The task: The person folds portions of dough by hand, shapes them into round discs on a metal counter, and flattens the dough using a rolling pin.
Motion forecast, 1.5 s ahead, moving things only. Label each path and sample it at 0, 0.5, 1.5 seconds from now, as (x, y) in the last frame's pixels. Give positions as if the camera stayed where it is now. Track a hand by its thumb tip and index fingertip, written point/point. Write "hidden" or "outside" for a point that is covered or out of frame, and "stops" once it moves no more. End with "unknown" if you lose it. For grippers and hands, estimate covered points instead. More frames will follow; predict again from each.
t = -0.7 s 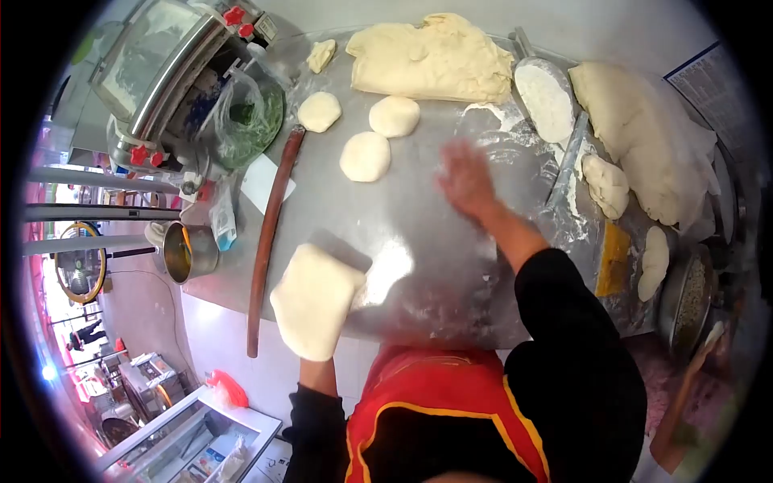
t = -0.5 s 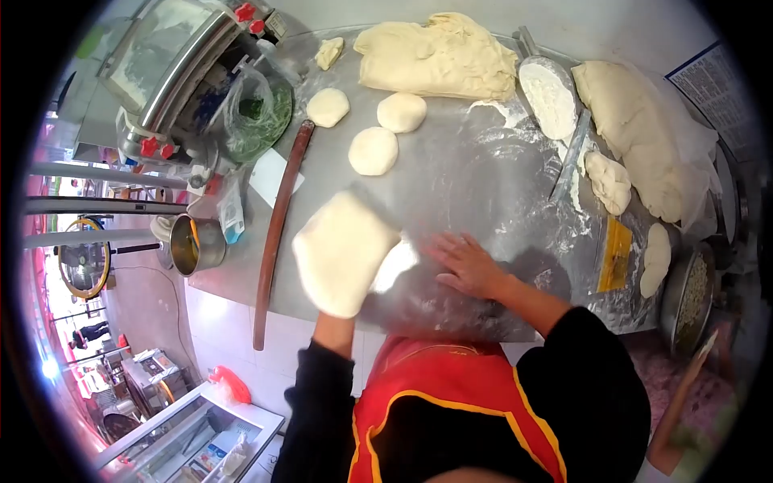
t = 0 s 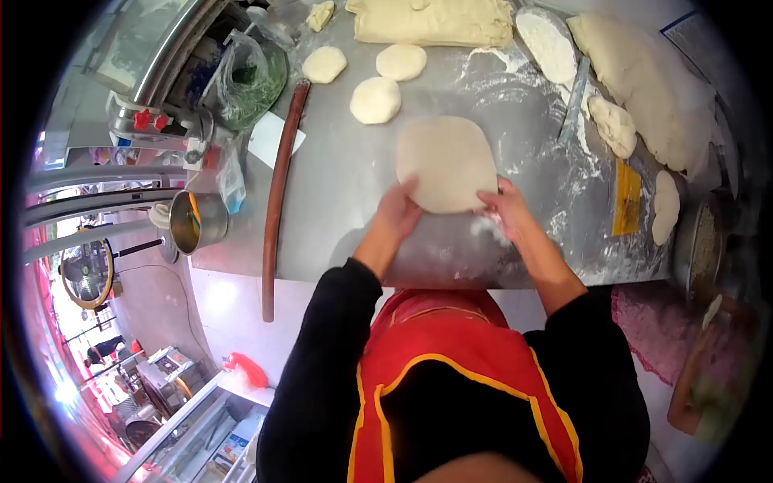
flattened dough sheet: (446, 164) (441, 212) (418, 217)
long wooden rolling pin: (275, 197) (275, 197) (305, 228)
round dough disc: (376, 100) (376, 100) (353, 98)
left hand: (416, 177)/(428, 171) (405, 241)/(401, 234) (298, 291)/(286, 289)
right hand: (480, 190)/(479, 178) (469, 243)/(470, 244) (360, 111)/(390, 88)

